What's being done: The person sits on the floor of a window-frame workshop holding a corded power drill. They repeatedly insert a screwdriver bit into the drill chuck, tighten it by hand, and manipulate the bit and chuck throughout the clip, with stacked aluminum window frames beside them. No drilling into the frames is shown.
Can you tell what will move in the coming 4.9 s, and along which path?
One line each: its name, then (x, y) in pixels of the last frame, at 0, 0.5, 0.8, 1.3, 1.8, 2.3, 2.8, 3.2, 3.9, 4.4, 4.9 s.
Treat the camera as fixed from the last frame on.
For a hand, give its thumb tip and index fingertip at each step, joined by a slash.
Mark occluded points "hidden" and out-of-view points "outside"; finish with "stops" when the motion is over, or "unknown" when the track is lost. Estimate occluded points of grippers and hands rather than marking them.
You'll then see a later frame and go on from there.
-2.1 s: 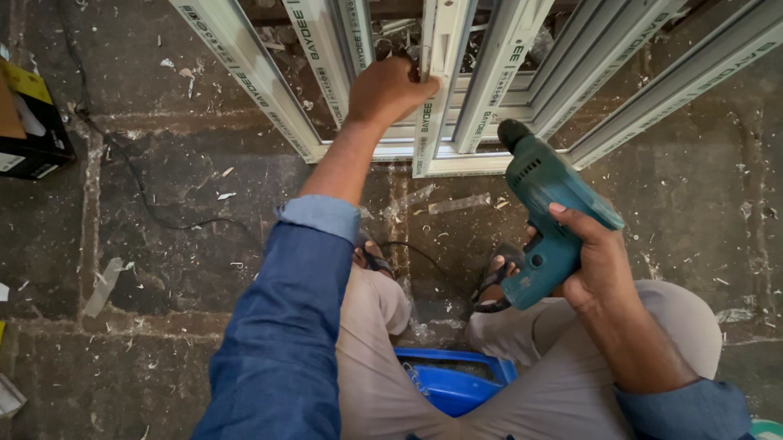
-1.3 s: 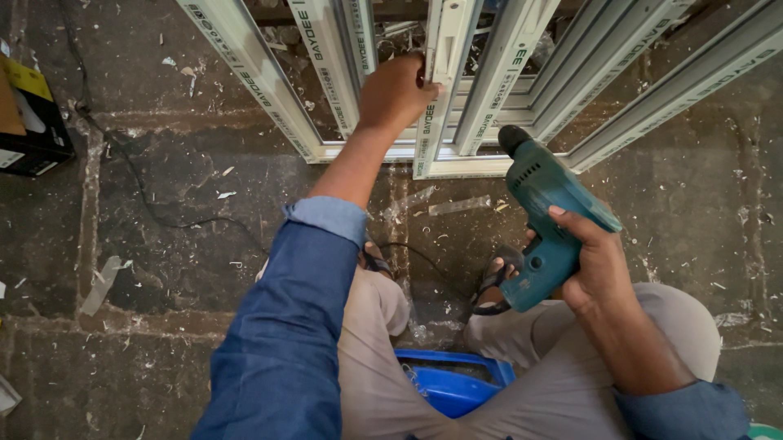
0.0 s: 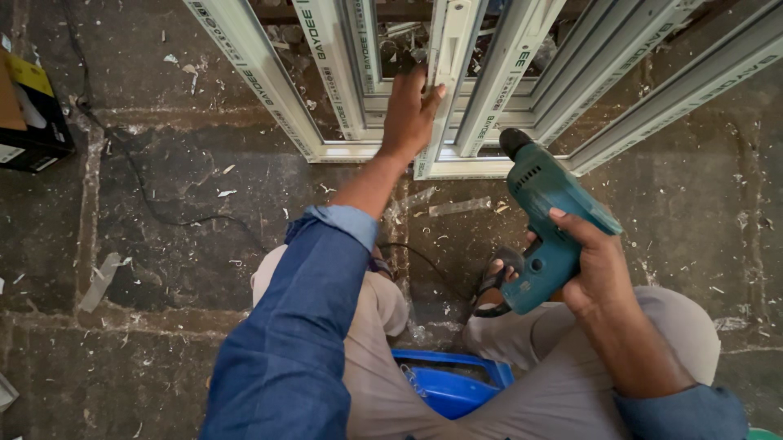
left hand: (446, 83)/(434, 66) (445, 86)/(432, 73) (430, 86)/(430, 75) (447, 89)/(432, 83) (458, 83)/(429, 90) (456, 18)/(426, 35) (440, 21)/(433, 10) (454, 19)/(446, 11) (453, 15)/(450, 14) (487, 35)/(473, 33) (510, 27)/outside
right hand: (556, 215)/(564, 199) (555, 213)/(553, 202) (555, 215)/(554, 204) (552, 217)/(555, 201) (550, 216)/(560, 197) (548, 216)/(554, 199) (550, 217)/(552, 201) (548, 220)/(549, 205) (548, 220)/(549, 206) (543, 217)/(545, 204) (542, 214)/(546, 197)

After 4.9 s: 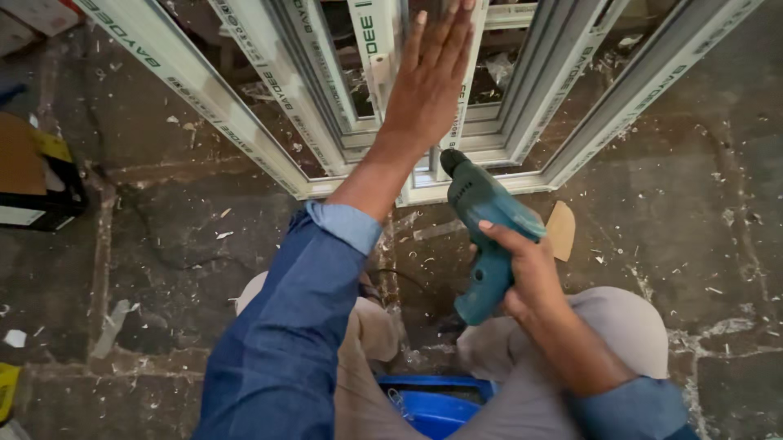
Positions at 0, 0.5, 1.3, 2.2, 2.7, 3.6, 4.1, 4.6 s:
teal corded power drill: (489, 224) (490, 221) (491, 227) (488, 224) (491, 223) (482, 219) (476, 218) (457, 202)
left hand: (441, 67)/(471, 18) (460, 34)/outside (460, 23)/(468, 7) (456, 16)/(466, 3) (439, 134)/(426, 135) (383, 107)/(399, 119) (397, 110)/(432, 142) (430, 159)/(430, 143)
right hand: (487, 227)/(495, 212) (485, 226)/(499, 204) (482, 225)/(498, 202) (478, 228)/(493, 203) (484, 230)/(498, 202) (509, 260)/(506, 200) (497, 270)/(506, 198) (481, 266)/(491, 195)

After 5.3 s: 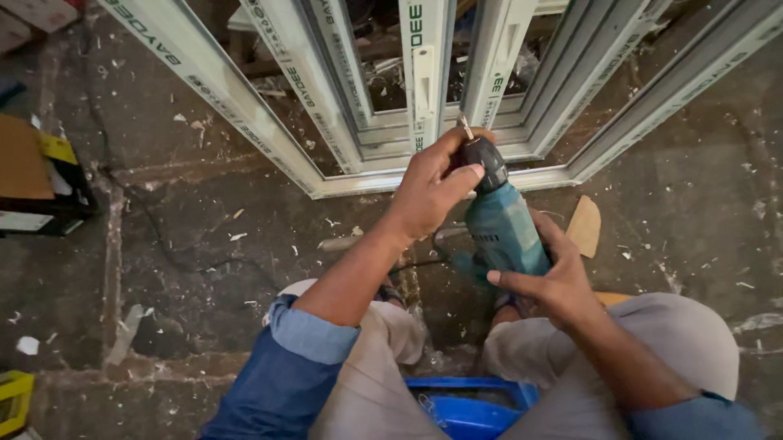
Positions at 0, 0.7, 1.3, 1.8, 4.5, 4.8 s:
teal corded power drill: (502, 222) (498, 224) (498, 225) (499, 225) (318, 230) (312, 228)
left hand: (476, 170)/(490, 141) (464, 171)/(480, 147) (465, 170)/(481, 147) (467, 170)/(483, 145) (323, 216)/(322, 209) (328, 220)/(329, 216)
right hand: (494, 278)/(509, 213) (491, 275)/(510, 210) (493, 275)/(513, 209) (493, 275)/(517, 207) (500, 212)/(507, 218) (499, 229)/(502, 215)

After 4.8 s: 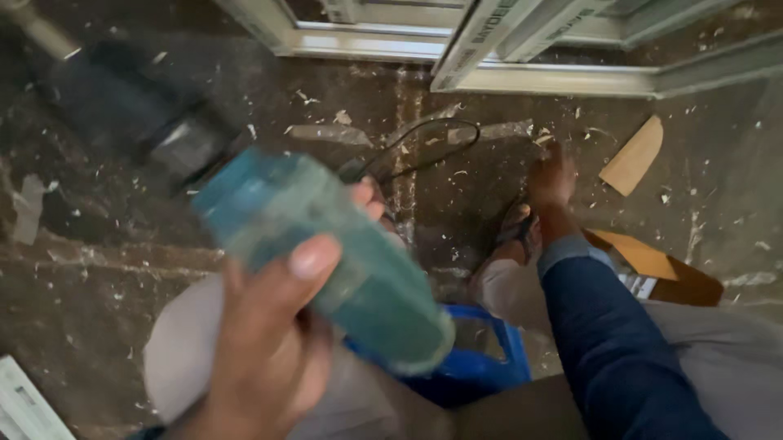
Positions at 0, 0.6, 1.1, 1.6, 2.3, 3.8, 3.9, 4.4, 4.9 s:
teal corded power drill: (288, 232) (321, 215) (382, 222) (479, 257) (523, 292) (511, 321) (510, 314) stops
small metal screw: hidden hidden hidden (627, 134) (688, 274) (608, 287) (611, 272) (598, 279) (598, 281)
left hand: (325, 243)/(320, 183) (351, 222)/(333, 178) (425, 224)/(338, 146) (539, 282)/(472, 172) (613, 280)/(556, 233) (587, 304)/(555, 236) (579, 306)/(545, 237) (583, 300)/(551, 235) (579, 299)/(545, 236)
right hand: (537, 151)/(547, 131) (509, 143)/(525, 137) (514, 119)/(514, 114) (676, 125)/(706, 101) (680, 284)/(719, 287) (617, 295)/(635, 309) (628, 273)/(646, 284) (612, 280)/(629, 288) (611, 288)/(619, 297)

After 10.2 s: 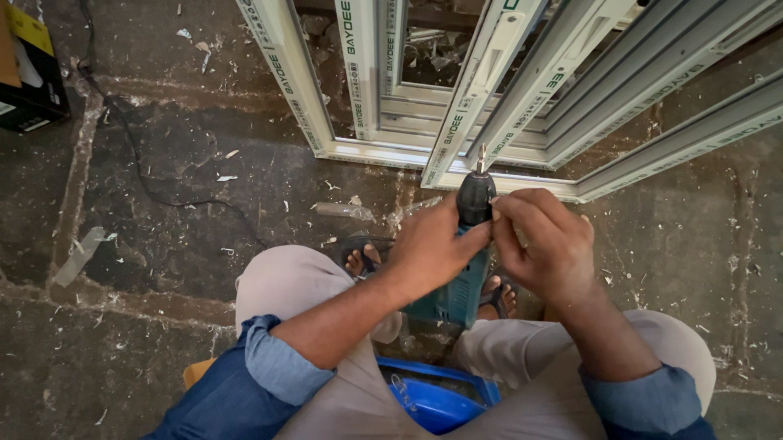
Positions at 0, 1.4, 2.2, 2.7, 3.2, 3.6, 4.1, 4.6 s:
small metal screw: (492, 203) (536, 178) (504, 206) (494, 205) stops
left hand: (491, 226)/(473, 209) (510, 220)/(475, 208) (499, 226)/(480, 203) (496, 233)/(480, 203) stops
right hand: (499, 213)/(496, 201) (551, 182)/(541, 172) (510, 208)/(514, 198) (502, 211)/(504, 200) stops

